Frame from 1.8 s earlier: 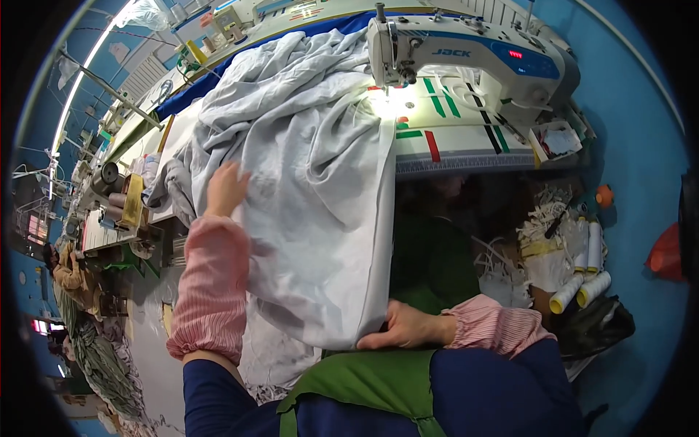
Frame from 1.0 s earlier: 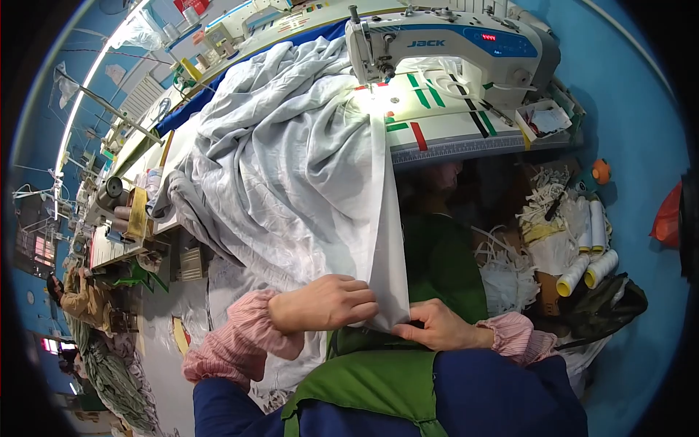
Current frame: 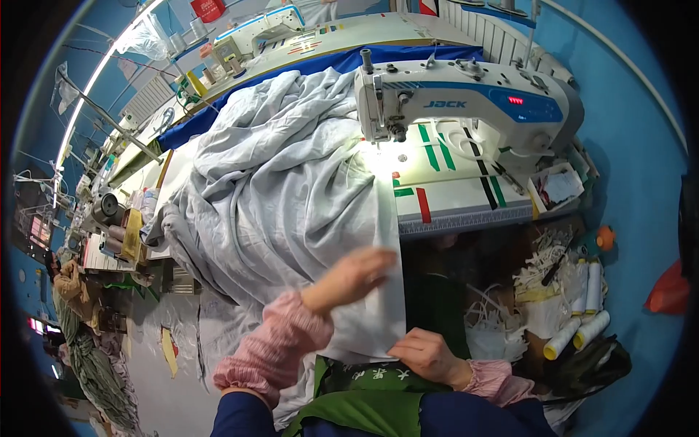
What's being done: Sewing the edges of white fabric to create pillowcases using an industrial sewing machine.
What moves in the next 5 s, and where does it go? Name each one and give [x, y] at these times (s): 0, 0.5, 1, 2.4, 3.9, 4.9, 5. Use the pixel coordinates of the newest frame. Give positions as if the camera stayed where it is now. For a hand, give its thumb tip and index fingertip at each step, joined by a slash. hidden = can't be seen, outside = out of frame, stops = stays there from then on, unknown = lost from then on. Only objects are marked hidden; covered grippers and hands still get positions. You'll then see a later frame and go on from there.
large white fabric piece: [293, 197] [294, 185] [295, 185] [257, 197] [296, 187] [309, 171] [312, 169]
left hand: [384, 283]/[395, 263] [366, 227]/[362, 194] [378, 228]/[378, 201] [348, 246]/[347, 225] [346, 224]/[334, 194] [340, 168]/[330, 145] [340, 162]/[332, 141]
right hand: [401, 355]/[392, 351] [401, 353]/[393, 348] [402, 352]/[394, 346] [407, 331]/[404, 328] [402, 337]/[395, 332] [397, 279]/[391, 270] [396, 269]/[391, 261]

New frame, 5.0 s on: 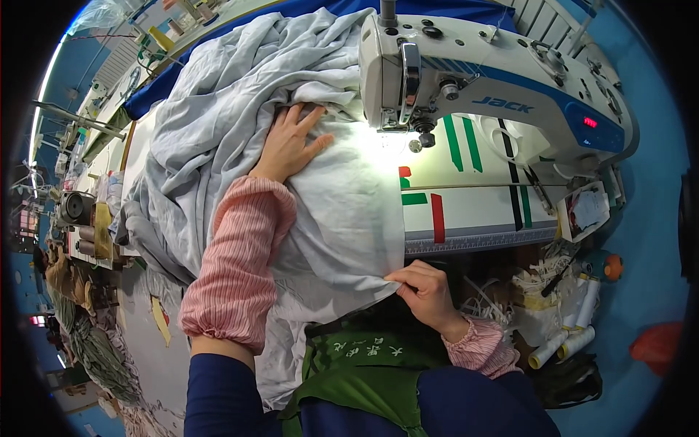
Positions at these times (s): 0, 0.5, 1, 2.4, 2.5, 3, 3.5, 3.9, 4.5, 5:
large white fabric piece: [293, 153] [288, 134] [295, 121] [238, 240] [211, 306] [213, 407] [242, 372] [271, 195] [286, 161] [291, 148]
left hand: [331, 139]/[321, 108] [329, 100]/[318, 78] [322, 68]/[312, 53] [265, 365]/[263, 360] [269, 408]/[260, 408] outside outside [339, 234]/[323, 203] [318, 164]/[289, 132] [318, 121]/[288, 99]
right hand: [395, 285]/[390, 276] [398, 227]/[387, 220] [393, 178]/[381, 173] [374, 383]/[368, 376] [362, 397]/[356, 394] [309, 406]/[298, 416] [369, 399]/[362, 410] [396, 357]/[392, 356] [399, 318]/[395, 316] [403, 278]/[399, 274]

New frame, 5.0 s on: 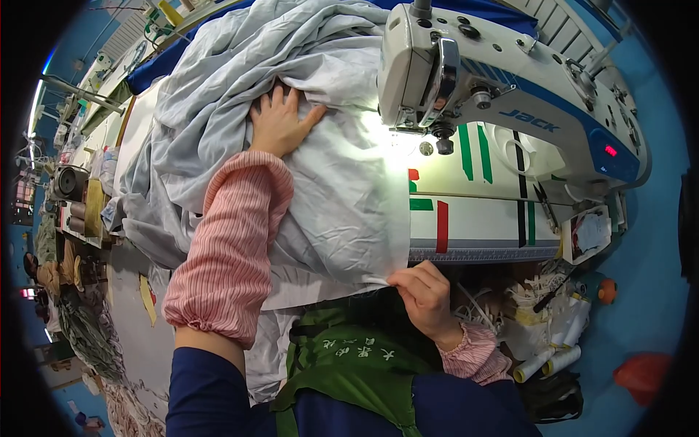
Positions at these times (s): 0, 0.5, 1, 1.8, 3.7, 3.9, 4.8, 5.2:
large white fabric piece: [293, 137] [299, 118] [307, 108] [246, 165] [248, 146] [212, 181] [243, 202] [242, 204]
left hand: [324, 111]/[294, 84] [321, 69]/[289, 58] [318, 38]/[291, 37] [238, 278]/[233, 274] [211, 183]/[210, 177] [189, 209]/[191, 200] [140, 188]/[142, 188] [138, 189]/[139, 187]
right hand: [399, 284]/[395, 280] [404, 223]/[398, 218] [407, 178]/[401, 174] [379, 340]/[372, 334] [293, 211]/[297, 192] [294, 268]/[296, 256] [367, 301]/[370, 287] [367, 305]/[379, 300]

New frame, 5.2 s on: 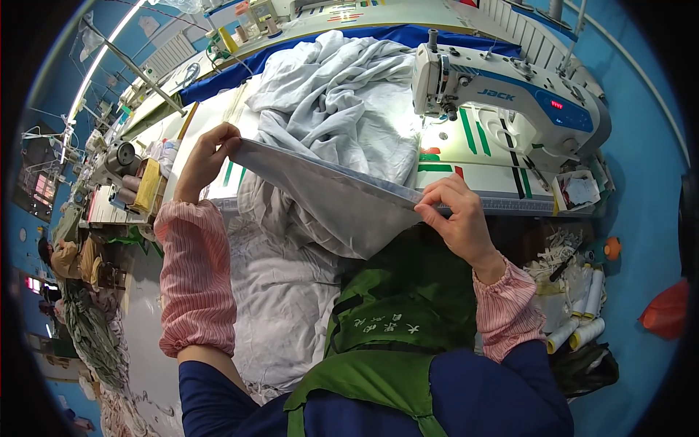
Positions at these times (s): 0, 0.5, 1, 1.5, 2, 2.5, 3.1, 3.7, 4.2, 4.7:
large white fabric piece: [336, 142] [334, 134] [330, 120] [315, 129] [291, 130] [316, 152] [353, 133] [352, 137] [266, 130] [242, 153]
left hand: [238, 140]/[237, 141] [228, 133]/[227, 134] [349, 166]/[356, 152] [293, 50]/[292, 52] unknown
right hand: [418, 206]/[426, 203] [418, 182]/[428, 180] [346, 146]/[348, 137] [348, 119]/[346, 86] [307, 209]/[306, 189] [405, 243]/[399, 239] [390, 192]/[389, 204] [381, 217]/[369, 207] [443, 221]/[435, 211] [279, 155]/[275, 136]

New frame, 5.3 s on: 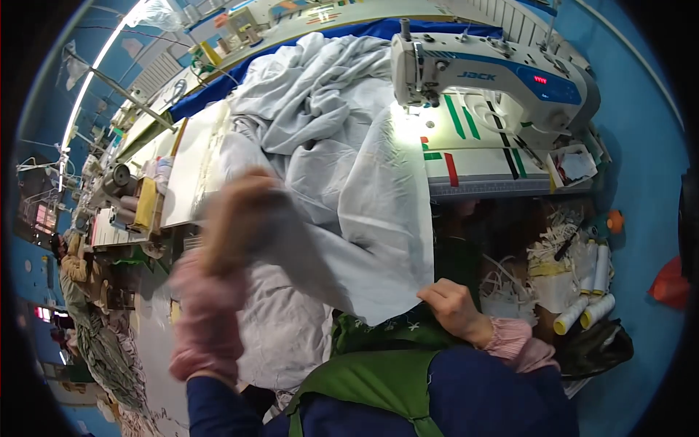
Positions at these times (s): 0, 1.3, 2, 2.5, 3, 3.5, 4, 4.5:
large white fabric piece: [328, 169] [341, 126] [342, 103] [327, 89] [315, 114] [313, 146] [332, 142] [327, 122]
left hand: [300, 192]/[305, 176] [341, 126]/[348, 119] [327, 97]/[337, 89] [291, 63]/[292, 58] [277, 244]/[285, 231] [308, 256]/[315, 244] [393, 258]/[401, 248] [379, 164]/[391, 154]
right hand: [428, 298]/[422, 295] [434, 218]/[425, 208] [418, 166]/[412, 159] [407, 144]/[403, 139] [409, 191]/[410, 180] [363, 209]/[358, 192] [433, 271]/[426, 266] [430, 262]/[427, 252]

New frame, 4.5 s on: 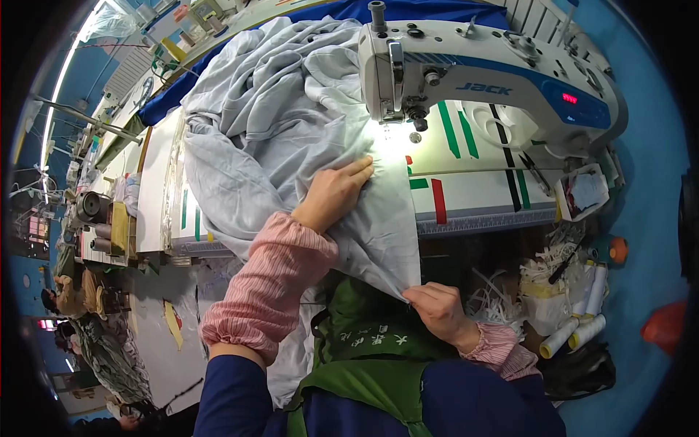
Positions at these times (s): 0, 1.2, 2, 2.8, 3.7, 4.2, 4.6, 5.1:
large white fabric piece: [293, 137] [302, 97] [278, 93] [184, 285] [238, 201] [271, 218] [231, 282] [291, 177]
left hand: [358, 182]/[372, 170] [345, 86]/[353, 80] [202, 68]/[212, 59] [283, 356]/[261, 338] [280, 254]/[271, 242] [343, 407]/[363, 386] [288, 355]/[260, 360] [277, 242]/[283, 222]
right hand: [413, 300]/[408, 293] [400, 189]/[398, 180] [401, 146]/[400, 141] [291, 391]/[268, 362] [389, 327]/[381, 323] [364, 405]/[349, 409] [280, 393]/[268, 387] [428, 217]/[426, 217]

